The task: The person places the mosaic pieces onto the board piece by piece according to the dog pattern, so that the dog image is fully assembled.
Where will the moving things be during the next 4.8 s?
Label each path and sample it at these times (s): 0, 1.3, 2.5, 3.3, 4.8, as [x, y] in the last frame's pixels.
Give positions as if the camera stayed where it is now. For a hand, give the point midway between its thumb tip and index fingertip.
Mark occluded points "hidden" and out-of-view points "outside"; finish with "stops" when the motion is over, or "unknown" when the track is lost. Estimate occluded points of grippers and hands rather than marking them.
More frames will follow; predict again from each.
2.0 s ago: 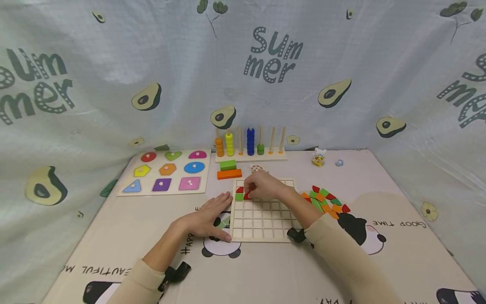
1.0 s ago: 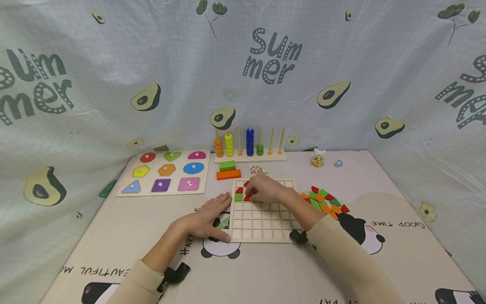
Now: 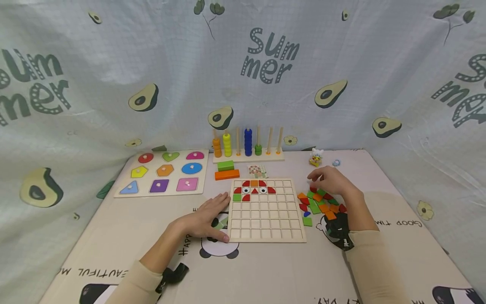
small red mosaic piece: [313, 189] [261, 192] [263, 198] stops
green square mosaic piece: [321, 193] [321, 193] [321, 193] [321, 192] [272, 197]
right hand: [305, 182] [258, 194] [263, 191] [315, 190] [269, 195]

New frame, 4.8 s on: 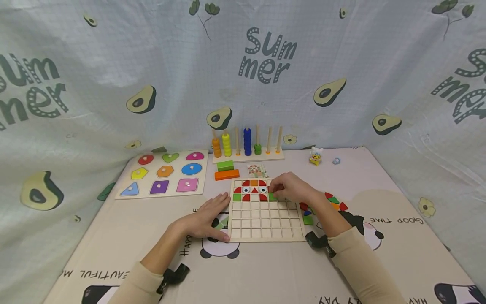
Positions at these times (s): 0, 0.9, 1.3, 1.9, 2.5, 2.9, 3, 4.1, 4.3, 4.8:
red quarter-circle mosaic piece: [328, 195] [328, 195] [327, 195] [323, 193] [297, 181] [245, 198] [239, 203] stops
right hand: [268, 194] [298, 180] [322, 194] [319, 196] [293, 181] [247, 196] [238, 201] [242, 193] [272, 186] [299, 203]

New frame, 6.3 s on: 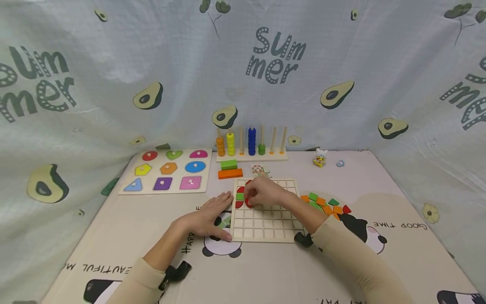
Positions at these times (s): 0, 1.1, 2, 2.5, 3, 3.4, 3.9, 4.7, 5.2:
orange square mosaic piece: [321, 201] [321, 201] [321, 201] [320, 199] [314, 195] [272, 193] [257, 204] stops
right hand: [244, 202] [244, 208] [307, 192] [314, 200] [308, 194] [269, 194] [253, 204] [275, 182] [304, 206]

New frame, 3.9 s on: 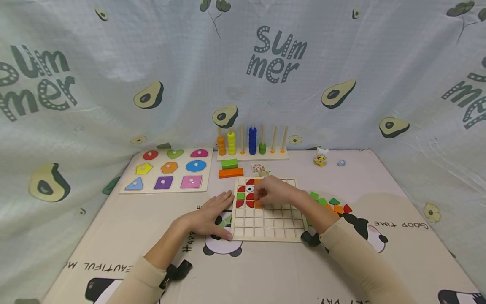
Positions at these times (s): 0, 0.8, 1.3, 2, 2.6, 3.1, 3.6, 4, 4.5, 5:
red quarter-circle mosaic piece: [307, 207] [307, 207] [307, 207] [306, 204] [269, 200] [268, 203] stops
right hand: [254, 203] [276, 182] [305, 205] [304, 205] [268, 200] [265, 204] [264, 206] [271, 199] [326, 188] [343, 207]

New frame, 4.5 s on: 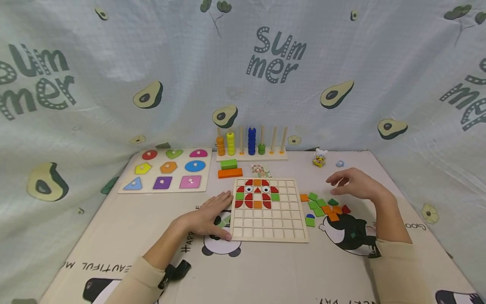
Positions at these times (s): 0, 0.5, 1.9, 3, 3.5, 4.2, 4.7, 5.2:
red quarter-circle mosaic piece: [345, 209] [345, 208] [276, 202] stops
right hand: [325, 188] [342, 207] [271, 201] [270, 205] stops

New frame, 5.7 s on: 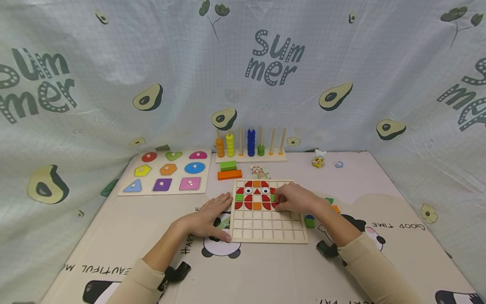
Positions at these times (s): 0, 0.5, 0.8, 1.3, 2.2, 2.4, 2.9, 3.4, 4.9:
green square mosaic piece: hidden hidden [321, 203] [321, 203] [321, 202] [319, 201] [266, 206] [257, 213] [257, 214]
right hand: [272, 207] [275, 206] [293, 189] [322, 198] [317, 203] [314, 198] [263, 203] [253, 214] [320, 210]

